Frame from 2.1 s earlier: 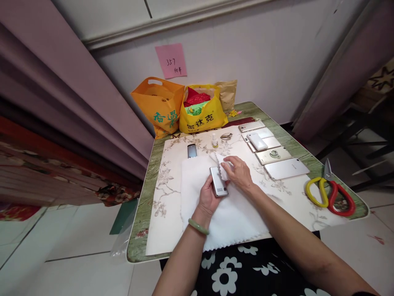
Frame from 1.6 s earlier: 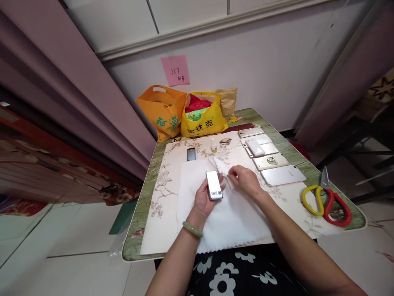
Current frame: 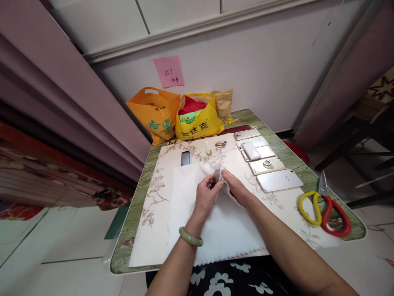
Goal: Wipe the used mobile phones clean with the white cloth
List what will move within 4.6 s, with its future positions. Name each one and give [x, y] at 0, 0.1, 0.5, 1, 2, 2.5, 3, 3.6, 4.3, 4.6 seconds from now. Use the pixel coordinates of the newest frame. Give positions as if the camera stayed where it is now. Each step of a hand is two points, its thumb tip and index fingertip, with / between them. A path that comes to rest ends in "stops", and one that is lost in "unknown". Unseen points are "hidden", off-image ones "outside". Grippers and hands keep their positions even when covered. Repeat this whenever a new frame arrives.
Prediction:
silver keypad phone: [218, 175] [218, 176] [222, 187] [223, 180] [200, 190] [204, 202] hidden hidden [208, 200] [208, 193]
white cloth: hidden [218, 218] [216, 216] [218, 216] [218, 216] [211, 212] [209, 210] [209, 210] [212, 213] [212, 216]
left hand: [224, 182]/[220, 175] [224, 181]/[222, 178] [234, 202]/[222, 182] [223, 188]/[225, 183] [193, 183]/[208, 179] [204, 187]/[206, 185] unknown

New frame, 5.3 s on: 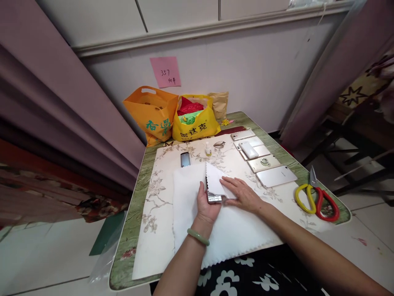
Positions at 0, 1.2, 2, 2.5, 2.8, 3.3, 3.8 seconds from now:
silver keypad phone: [214, 194] [205, 206] [207, 202] [208, 199] [209, 198] [208, 200] hidden
white cloth: [224, 214] [227, 208] [216, 195] [222, 201] [223, 205] [223, 208] [223, 201]
left hand: [205, 182]/[212, 177] [201, 196]/[208, 191] [204, 197]/[208, 190] [200, 191]/[210, 185] [199, 187]/[210, 183] [196, 185]/[210, 180] [197, 190]/[208, 185]
right hand: [225, 202]/[220, 180] [234, 159]/[234, 157] [215, 206]/[214, 200] [192, 195]/[192, 178] [205, 193]/[205, 174] [197, 182]/[198, 167] [193, 213]/[191, 187]

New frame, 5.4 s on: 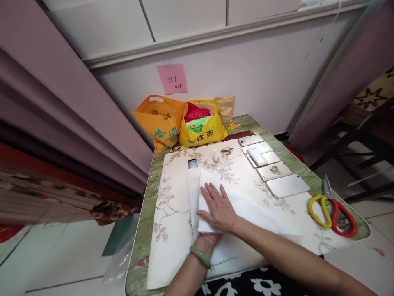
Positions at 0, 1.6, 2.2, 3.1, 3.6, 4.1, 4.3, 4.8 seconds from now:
white cloth: [237, 214] [238, 218] [236, 220] [236, 216] [236, 222] [237, 225] [242, 219] [238, 227]
left hand: [204, 204]/[212, 194] [205, 201]/[217, 195] [204, 200]/[221, 194] unknown
right hand: [198, 214]/[201, 190] [208, 219]/[203, 200] [226, 178]/[226, 179] [225, 208]/[223, 188] [210, 202]/[210, 183] [212, 202]/[211, 185] [214, 220]/[211, 199] [224, 185]/[223, 188]

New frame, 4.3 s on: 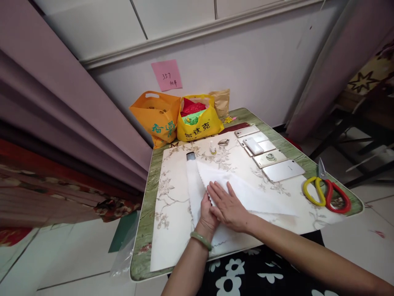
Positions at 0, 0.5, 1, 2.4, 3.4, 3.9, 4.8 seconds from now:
silver keypad phone: [217, 198] [217, 195] hidden hidden [224, 186] [274, 136] [263, 143]
white cloth: [237, 201] [235, 210] [237, 200] [239, 199] [236, 204] [236, 204] [217, 210]
left hand: [210, 190]/[217, 183] [213, 188]/[219, 183] [213, 192]/[218, 186] [200, 187]/[212, 181] [201, 186]/[215, 177] [205, 185]/[215, 177] [196, 170]/[197, 173]
right hand: [211, 204]/[207, 185] [220, 173]/[219, 176] [213, 203]/[204, 189] [206, 203]/[201, 185] [232, 195]/[230, 192] [282, 141]/[279, 146] [220, 196]/[219, 189]

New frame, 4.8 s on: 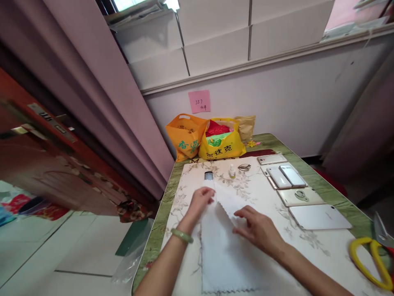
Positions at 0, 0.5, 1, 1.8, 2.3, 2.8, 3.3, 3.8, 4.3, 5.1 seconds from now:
white cloth: [231, 243] [233, 231] [235, 230] [246, 244] stops
black and blue phone: [209, 176] [210, 172] [194, 174] [190, 188] [200, 187] [228, 177] [234, 180] [230, 191] [229, 198] [222, 193]
small spray bottle: [232, 172] [232, 172] [232, 172] [232, 172] [239, 176] [251, 178] [247, 190] [250, 192] [240, 199] [241, 199]
left hand: [215, 191]/[214, 194] [216, 177]/[207, 174] [201, 179]/[194, 176] [195, 191]/[188, 186] [193, 176]/[204, 176] [219, 172]/[230, 169] [235, 182]/[233, 176] [225, 185]/[221, 185] [219, 185]/[224, 188] [212, 186]/[218, 182]
right hand: [237, 227]/[236, 218] [236, 222]/[236, 223] [237, 220]/[236, 222] [236, 174]/[239, 170] [239, 172]/[245, 161] [249, 183]/[246, 168] [247, 193]/[243, 179] [248, 194]/[246, 178] [239, 200]/[234, 187] [240, 201]/[235, 189]

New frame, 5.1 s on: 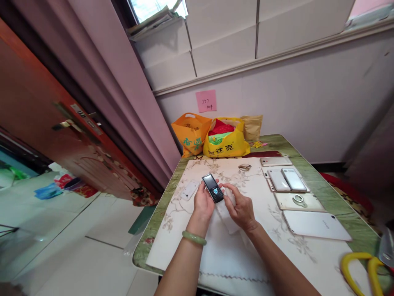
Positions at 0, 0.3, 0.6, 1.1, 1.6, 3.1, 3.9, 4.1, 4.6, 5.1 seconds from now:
black and blue phone: [213, 188] [209, 186] [210, 187] [220, 191] [212, 186] [222, 195] [208, 194] [208, 199] stops
small spray bottle: [229, 196] [229, 197] [229, 197] [234, 192] [229, 197] [232, 193] [234, 190] [240, 192] [234, 170] [230, 171]
left hand: [205, 180]/[211, 177] [200, 181]/[205, 176] [202, 181]/[207, 177] [213, 181]/[219, 179] [205, 181]/[210, 176] [217, 185]/[220, 185] [203, 189]/[207, 185] [204, 195]/[208, 190] [205, 195]/[210, 192] [204, 194]/[211, 192]
right hand: [227, 197]/[224, 185] [226, 199]/[223, 187] [226, 198]/[224, 186] [231, 193]/[229, 182] [226, 198]/[223, 187] [229, 194]/[227, 183] [233, 193]/[234, 180] [241, 187]/[239, 183] [233, 173]/[235, 170] [232, 177]/[237, 170]

